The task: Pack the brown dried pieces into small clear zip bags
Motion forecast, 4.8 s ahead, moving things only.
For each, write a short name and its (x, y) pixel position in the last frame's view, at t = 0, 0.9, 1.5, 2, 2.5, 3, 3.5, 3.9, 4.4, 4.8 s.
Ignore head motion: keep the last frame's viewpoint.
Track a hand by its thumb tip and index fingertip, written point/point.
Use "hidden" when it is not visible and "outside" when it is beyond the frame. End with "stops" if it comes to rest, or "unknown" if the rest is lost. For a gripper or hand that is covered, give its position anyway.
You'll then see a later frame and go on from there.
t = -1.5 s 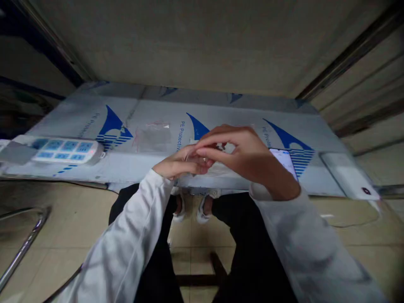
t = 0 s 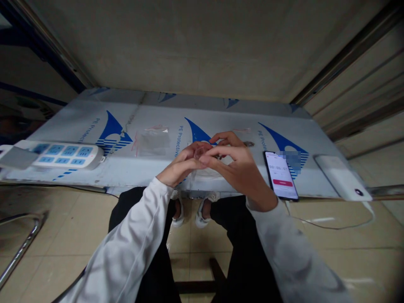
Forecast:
small clear zip bag: (199, 155) (202, 163) (206, 170) (205, 170) (206, 171) (205, 170) (210, 169) (239, 144) stops
left hand: (205, 164)/(212, 149) (206, 153)/(201, 156) (207, 161)/(204, 163) (209, 165)/(206, 164) (209, 166)/(206, 164) (205, 163)/(204, 163) (201, 160)/(207, 168) (161, 146)/(168, 154) unknown
right hand: (202, 159)/(203, 161) (211, 157)/(210, 155) (212, 163)/(210, 163) (211, 164)/(210, 166) (212, 165)/(208, 168) (212, 163)/(211, 166) (222, 163)/(218, 162) (249, 126)/(257, 121) (146, 139)/(147, 131) (139, 132)/(142, 134)

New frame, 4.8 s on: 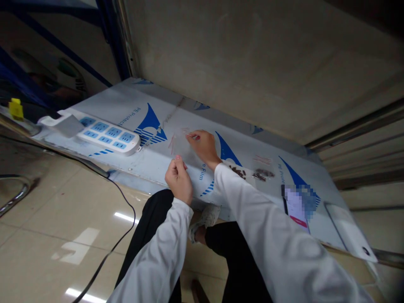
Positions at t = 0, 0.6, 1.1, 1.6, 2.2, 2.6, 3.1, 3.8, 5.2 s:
small clear zip bag: (186, 141) (235, 174) (246, 192) (249, 196) (252, 206) (251, 211) (254, 212) (248, 207) (220, 179)
left hand: (179, 157)/(185, 169) (228, 171)/(223, 175) (242, 182)/(233, 189) (242, 184)/(234, 190) (263, 228)/(265, 188) (255, 222)/(262, 205) (257, 224)/(261, 208) (255, 211)/(252, 204) (232, 180)/(227, 175)
right hand: (187, 136)/(187, 138) (255, 175)/(256, 169) (260, 206)/(259, 200) (272, 200)/(267, 211) (260, 215)/(253, 213) (255, 217)/(250, 216) (253, 220)/(248, 208) (259, 208)/(254, 205) (243, 179)/(240, 175)

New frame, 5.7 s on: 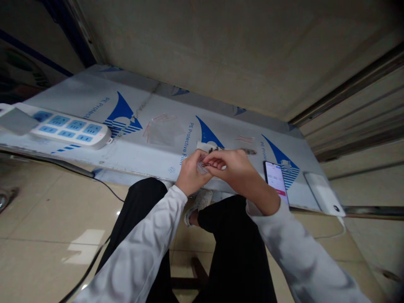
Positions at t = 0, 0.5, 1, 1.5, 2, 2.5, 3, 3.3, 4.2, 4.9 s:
small clear zip bag: (202, 167) (203, 168) (201, 163) (192, 158) (197, 179) (197, 182) (195, 174) (194, 174) (198, 176) (209, 169)
left hand: (211, 169)/(209, 162) (212, 170)/(208, 166) (213, 164)/(207, 158) (208, 156)/(200, 153) (205, 162)/(212, 163) (206, 168)/(213, 168) (200, 153)/(205, 154) (199, 151)/(203, 153) (217, 174)/(220, 163) (199, 152)/(207, 150)
right hand: (207, 167)/(204, 165) (206, 168)/(205, 168) (219, 155)/(215, 152) (229, 162)/(225, 161) (227, 150)/(223, 145) (214, 157)/(209, 157) (222, 163)/(221, 160) (225, 161)/(222, 161) (205, 163)/(200, 163) (212, 167)/(212, 164)

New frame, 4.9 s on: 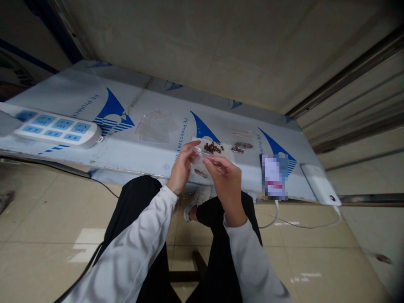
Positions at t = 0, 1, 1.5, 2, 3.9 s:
small clear zip bag: (202, 164) (207, 168) (207, 170) (204, 171) (244, 145)
left hand: (191, 147)/(200, 144) (211, 159)/(206, 159) (212, 162)/(208, 162) (217, 168)/(214, 167) unknown
right hand: (205, 162)/(205, 158) (222, 164)/(218, 163) (223, 166)/(221, 165) (218, 169)/(215, 168) (201, 124)/(198, 121)

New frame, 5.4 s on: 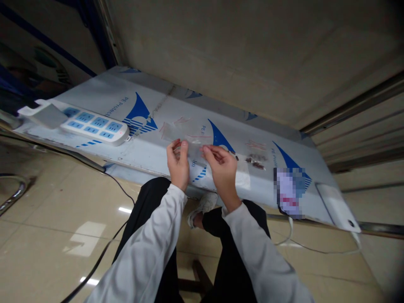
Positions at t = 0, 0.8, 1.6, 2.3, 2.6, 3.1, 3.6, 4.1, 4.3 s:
small clear zip bag: (194, 152) (229, 177) (228, 176) (232, 177) (233, 175) (232, 169) (230, 175) (235, 180) (240, 194)
left hand: (184, 143)/(184, 144) (229, 168)/(227, 168) (232, 173)/(229, 173) (237, 178)/(231, 176) (237, 176)/(231, 175) (235, 182)/(233, 176) (228, 167)/(223, 169) (241, 200)/(236, 156) (246, 214)/(255, 180)
right hand: (205, 148)/(203, 147) (240, 181)/(236, 176) (230, 182)/(231, 173) (233, 181)/(232, 175) (238, 180)/(233, 177) (240, 181)/(236, 175) (234, 184)/(232, 177) (236, 191)/(239, 175) (234, 198)/(232, 188)

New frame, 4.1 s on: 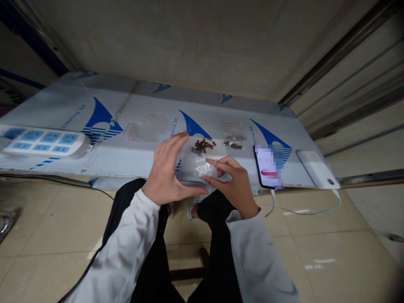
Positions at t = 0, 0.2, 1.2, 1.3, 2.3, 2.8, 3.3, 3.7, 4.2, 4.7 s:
small clear zip bag: (198, 167) (207, 179) (182, 165) (181, 165) (178, 162) (178, 162) (181, 165) (189, 166) stops
left hand: (205, 185)/(193, 141) (215, 198)/(218, 162) (198, 168)/(186, 160) (197, 167)/(186, 159) (192, 161)/(182, 156) (192, 162)/(182, 155) (195, 169)/(188, 160) (187, 156)/(188, 157) (187, 153)/(187, 157) (190, 157)/(190, 159)
right hand: (203, 177)/(204, 160) (203, 185)/(200, 174) (212, 145)/(210, 146) (212, 143)/(211, 144) (214, 142)/(213, 141) (207, 138)/(206, 136) (182, 171)/(180, 168) (200, 160)/(203, 157) (196, 157)/(198, 149) (193, 159)/(195, 159)

